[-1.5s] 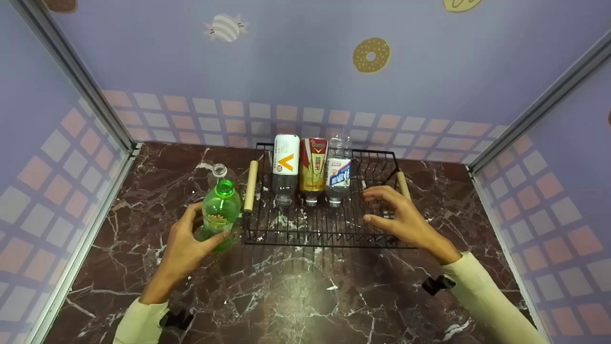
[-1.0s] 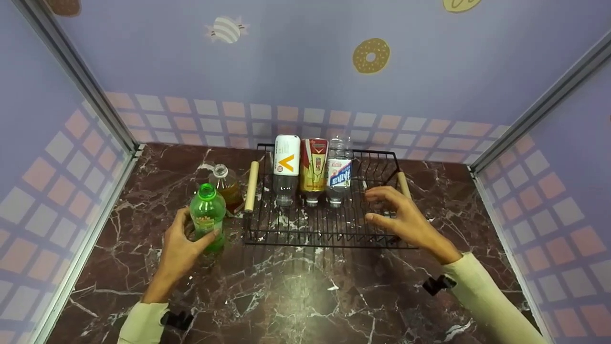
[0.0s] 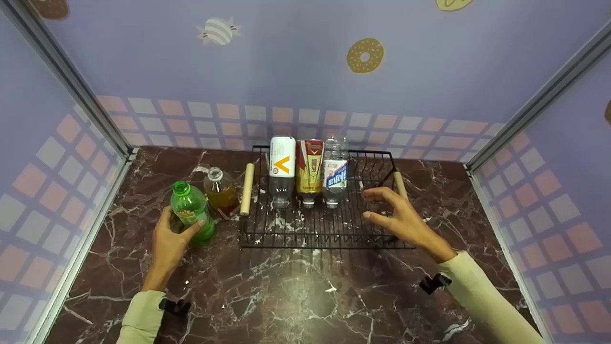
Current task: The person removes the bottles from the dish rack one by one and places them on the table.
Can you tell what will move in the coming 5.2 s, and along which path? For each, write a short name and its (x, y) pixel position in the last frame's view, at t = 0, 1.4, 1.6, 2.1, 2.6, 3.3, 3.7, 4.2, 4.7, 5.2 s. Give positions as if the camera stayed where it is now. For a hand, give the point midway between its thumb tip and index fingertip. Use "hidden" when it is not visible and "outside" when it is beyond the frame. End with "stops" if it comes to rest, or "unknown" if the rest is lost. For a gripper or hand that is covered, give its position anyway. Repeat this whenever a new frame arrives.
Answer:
left hand: (193, 210) (177, 196) (187, 197) (222, 209) (251, 223) (259, 227) (260, 226) (255, 225) (251, 222) (250, 222)
right hand: (361, 198) (361, 200) (361, 201) (358, 205) (358, 202) (355, 189) (352, 181) (348, 177) (347, 172) (346, 168)

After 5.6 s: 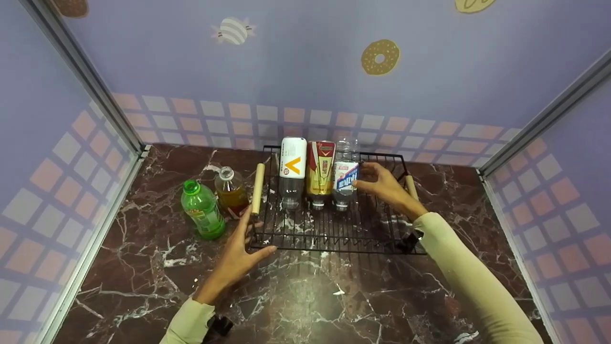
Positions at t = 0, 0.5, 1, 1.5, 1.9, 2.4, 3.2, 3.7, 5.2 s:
clear bottle with blue and white label: (346, 174) (346, 174) (346, 174) (348, 173) (355, 172) (363, 177) (370, 189) (368, 198) (338, 227)
left hand: (260, 222) (260, 222) (259, 222) (259, 222) (259, 221) (259, 221) (259, 221) (259, 220) (283, 226)
right hand: (354, 170) (348, 170) (348, 171) (351, 171) (356, 170) (366, 175) (373, 188) (372, 196) (350, 224)

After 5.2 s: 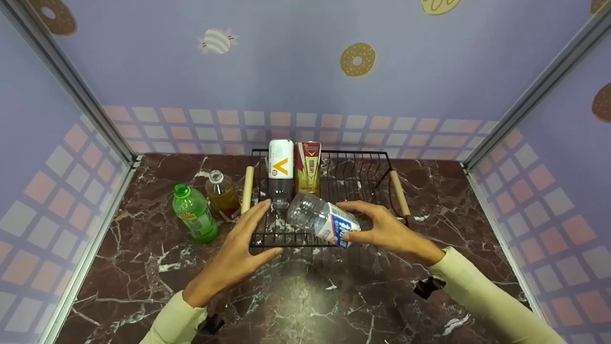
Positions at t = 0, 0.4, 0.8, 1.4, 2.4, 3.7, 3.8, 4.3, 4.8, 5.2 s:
clear bottle with blue and white label: (325, 221) (322, 230) (321, 237) (321, 243) (319, 248) (265, 240) (259, 238) (231, 243) (204, 251) (196, 253)
left hand: (272, 223) (286, 225) (298, 230) (307, 237) (313, 250) (257, 244) (250, 243) (224, 246) (201, 252) (193, 253)
right hand: (336, 218) (332, 225) (330, 231) (327, 239) (323, 246) (332, 226) stops

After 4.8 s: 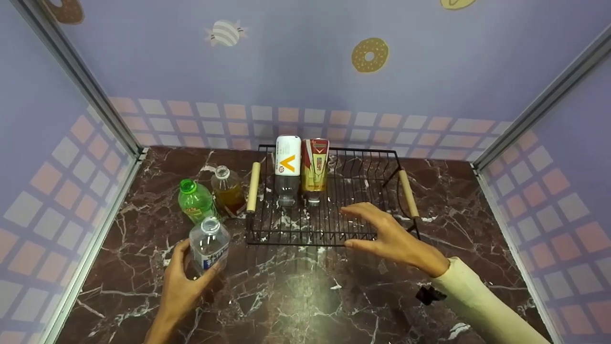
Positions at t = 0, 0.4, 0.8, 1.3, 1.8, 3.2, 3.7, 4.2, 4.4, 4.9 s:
clear bottle with blue and white label: (209, 247) (201, 249) (188, 246) stops
left hand: (206, 247) (197, 249) (186, 247) (183, 245) (179, 242) (214, 223) (264, 223) (275, 219) (276, 217) (270, 213)
right hand: (341, 223) (342, 223) (343, 222) (344, 223) (345, 223) (348, 223) (350, 216) (349, 208) (349, 203) (344, 191)

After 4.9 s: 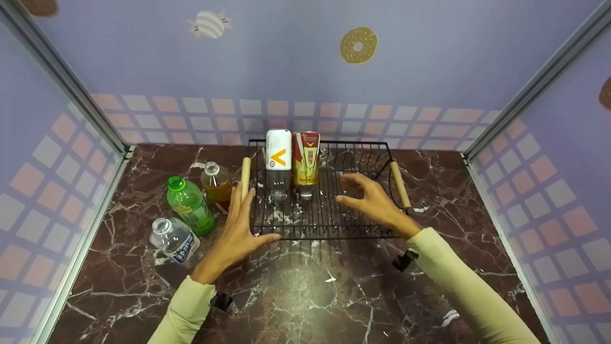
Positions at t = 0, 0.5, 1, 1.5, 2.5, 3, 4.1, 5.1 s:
bottle with red and yellow label: (305, 163) (305, 163) (305, 163) (305, 163) (306, 163) (307, 164) (328, 174) (349, 186)
right hand: (335, 184) (330, 173) (323, 166) (318, 159) (303, 163) (305, 163) (328, 175) (351, 188)

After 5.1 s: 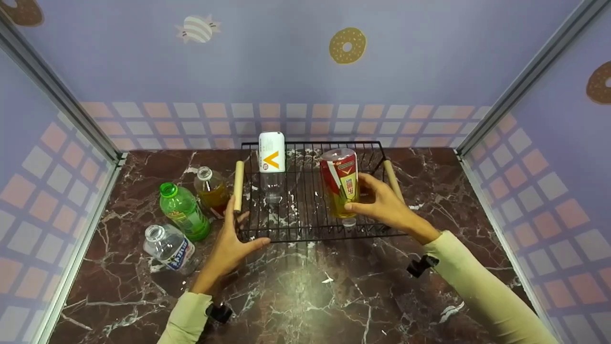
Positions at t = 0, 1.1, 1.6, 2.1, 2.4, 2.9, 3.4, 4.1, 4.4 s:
bottle with red and yellow label: (342, 186) (341, 196) (334, 202) (330, 206) (328, 210) (323, 217) (321, 219) (319, 223) (318, 224)
left hand: (248, 212) (256, 211) (271, 215) (283, 214) (291, 213) (299, 212) (304, 214) (306, 222) (308, 224)
right hand: (345, 189) (349, 196) (341, 202) (338, 205) (335, 209) (331, 213) (328, 216) (325, 215) (325, 207)

